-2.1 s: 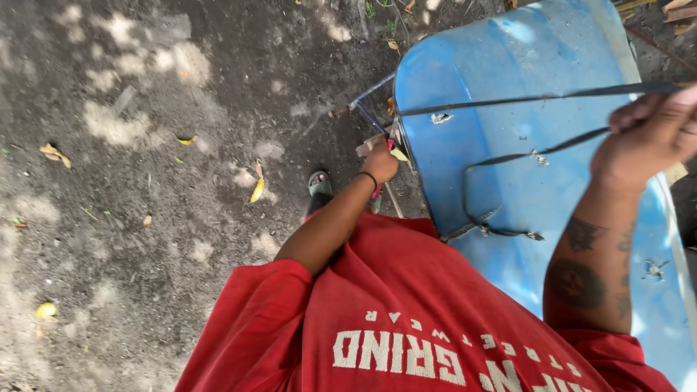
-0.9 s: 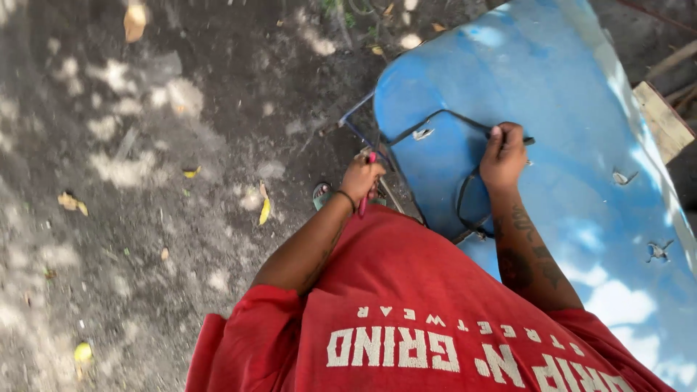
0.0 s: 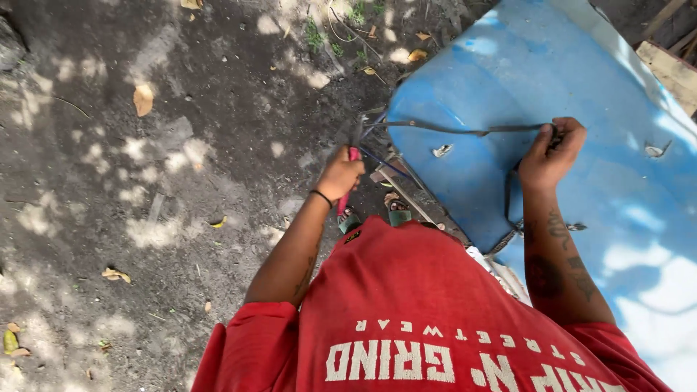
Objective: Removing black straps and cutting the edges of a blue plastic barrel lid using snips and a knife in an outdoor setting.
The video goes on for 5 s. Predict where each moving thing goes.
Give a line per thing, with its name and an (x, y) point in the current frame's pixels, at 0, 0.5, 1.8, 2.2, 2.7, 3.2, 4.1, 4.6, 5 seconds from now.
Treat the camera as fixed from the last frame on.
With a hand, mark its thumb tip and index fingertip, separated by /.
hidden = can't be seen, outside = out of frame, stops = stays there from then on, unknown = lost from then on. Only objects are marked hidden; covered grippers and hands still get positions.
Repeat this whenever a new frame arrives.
pink-handled pliers: (353, 158) (350, 122) (364, 113) (361, 127) (366, 71) (373, 110) (375, 96) (370, 83) (369, 76)
long black rubber strap with nails: (534, 134) (473, 122) (485, 116) (480, 128) (498, 131) (516, 120) stops
left hand: (361, 166)/(365, 151) (361, 132)/(357, 124) (359, 121)/(358, 112) (368, 130)/(360, 132) (370, 82)/(362, 80) (365, 116)/(374, 108) (383, 102)/(370, 104) (384, 88)/(376, 88) (353, 80)/(353, 79)
right hand: (544, 127)/(544, 127) (422, 119)/(428, 119) (505, 106)/(504, 118) (498, 121)/(497, 130) (533, 118)/(528, 128) (560, 113)/(550, 123) stops

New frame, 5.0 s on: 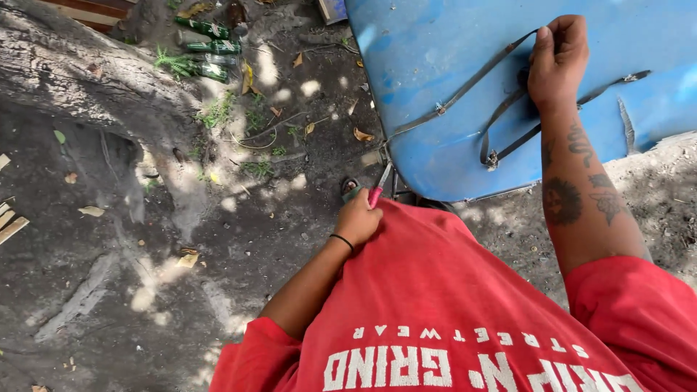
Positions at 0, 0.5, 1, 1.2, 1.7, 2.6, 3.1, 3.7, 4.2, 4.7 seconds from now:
pink-handled pliers: (377, 192) (328, 151) (377, 154) (378, 152) (378, 142) (374, 150) (308, 141) (346, 138) (415, 149) (365, 138)
long black rubber strap with nails: (521, 71) (528, 61) (529, 61) (530, 62) (529, 59) (534, 59) (534, 59) (521, 72) (496, 89) outside
left hand: (377, 211)/(373, 207) (332, 175)/(330, 170) (379, 172)/(382, 153) (380, 170)/(384, 150) (382, 165)/(381, 153) (386, 157)/(376, 155) (324, 157)/(317, 152) (354, 155)/(355, 144) (394, 173)/(416, 150) (374, 162)/(376, 150)
right hand: (545, 28)/(548, 37) (554, 24)/(554, 32) (575, 19)/(570, 28) (572, 18)/(568, 28) (571, 18)/(565, 26) (572, 17)/(565, 26) (579, 18)/(571, 28) (535, 43)/(573, 14) (496, 54)/(493, 61) outside

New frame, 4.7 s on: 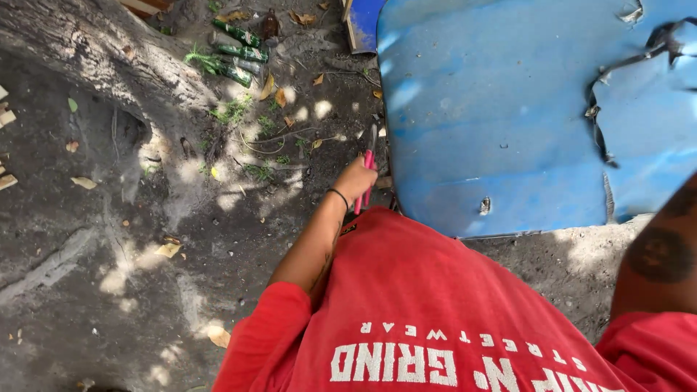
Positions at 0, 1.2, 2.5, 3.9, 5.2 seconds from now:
pink-handled pliers: (369, 159) (374, 119) (369, 118) (356, 102) (367, 86)
long black rubber strap with nails: (621, 63) (586, 109) stops
left hand: (373, 182)/(377, 172) (378, 137)/(376, 126) (371, 134)/(371, 134) (362, 115)/(362, 108) (368, 99)/(369, 90)
right hand: (660, 68)/(661, 64) (476, 114)/(469, 107) stops

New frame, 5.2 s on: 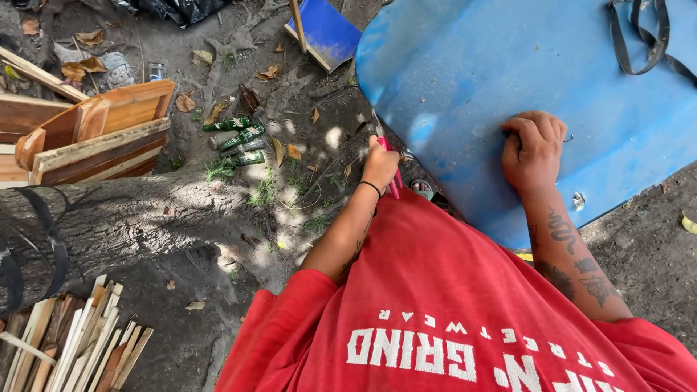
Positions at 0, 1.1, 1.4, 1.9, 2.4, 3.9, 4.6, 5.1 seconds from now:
pink-handled pliers: (383, 145) (349, 138) (359, 119) (344, 107) (340, 105) (323, 42) (340, 45) (346, 41)
left hand: (391, 157)/(387, 146) (362, 145)/(358, 141) (361, 127)/(363, 123) (349, 115)/(352, 113) (344, 114)/(345, 117) (322, 52)/(329, 48) (331, 56)/(349, 39) (349, 38)/(347, 46)
right hand: (521, 131)/(506, 129) (525, 128)/(507, 128) (523, 130)/(505, 128) (522, 132)/(506, 128) (526, 133)/(508, 129) (422, 66)/(440, 35) outside (286, 8)/(291, 4)

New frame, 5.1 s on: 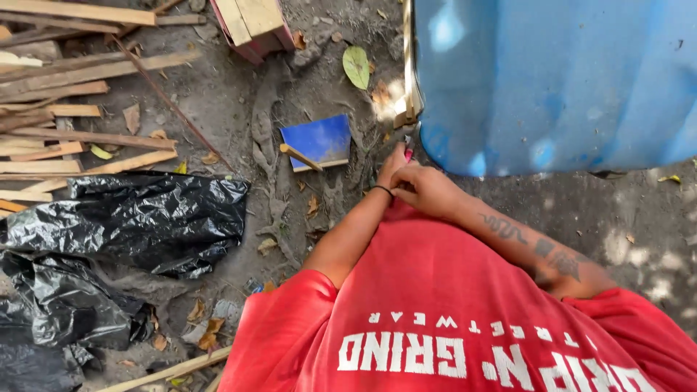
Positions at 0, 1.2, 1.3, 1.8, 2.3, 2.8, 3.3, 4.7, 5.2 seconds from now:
pink-handled pliers: (408, 154) (418, 159) (417, 162) (404, 160) (387, 146) (399, 146) (406, 148) (286, 170) (404, 164)
thin black rubber strap: (416, 65) (416, 65) (416, 65) (416, 65) (416, 65) (416, 70) (411, 38) (442, 25) (447, 40)
left hand: (412, 151)/(409, 154) (431, 150)/(432, 156) (423, 151)/(431, 154) (411, 174)/(404, 164) (395, 153)/(394, 151) (403, 155)/(405, 152) (406, 162)/(398, 138) (290, 161)/(283, 162) (400, 179)/(404, 154)
right hand: (395, 192)/(392, 186) (428, 189)/(424, 187) (434, 184)/(430, 184) (424, 210)/(423, 212) (483, 148)/(477, 149) (453, 82)/(433, 75) (408, 34)/(421, 38) (451, 3)/(445, 10) (465, 22)/(457, 15)

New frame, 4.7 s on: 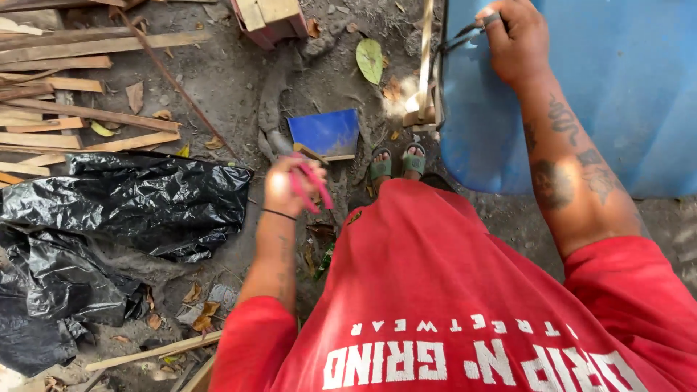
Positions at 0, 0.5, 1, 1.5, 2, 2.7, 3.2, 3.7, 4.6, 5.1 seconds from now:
pink-handled pliers: (300, 172) (418, 170) (420, 159) (425, 153) (425, 149) (423, 150) (410, 145) (308, 63) (432, 84) (432, 78)
thin black rubber strap: (470, 29) (474, 46) (470, 43) (471, 44) (471, 42) (471, 43) (471, 46) (480, 35) (492, 30) (491, 30)
left hand: (304, 163)/(296, 163) (413, 185)/(418, 160) (415, 179)/(418, 143) (419, 173)/(419, 138) (422, 170)/(415, 134) (424, 168)/(430, 156) (400, 155)/(403, 153) (316, 84)/(319, 65) (428, 107)/(432, 94) (430, 103)/(420, 68)
right hand: (487, 11)/(479, 18) (500, 32)/(492, 24) (496, 25)/(492, 23) (495, 27)/(493, 23) (496, 26)/(493, 21) (496, 26)/(494, 23) (498, 28)/(496, 22) (512, 26)/(508, 18) (525, 13)/(516, 11) (528, 12)/(517, 9)

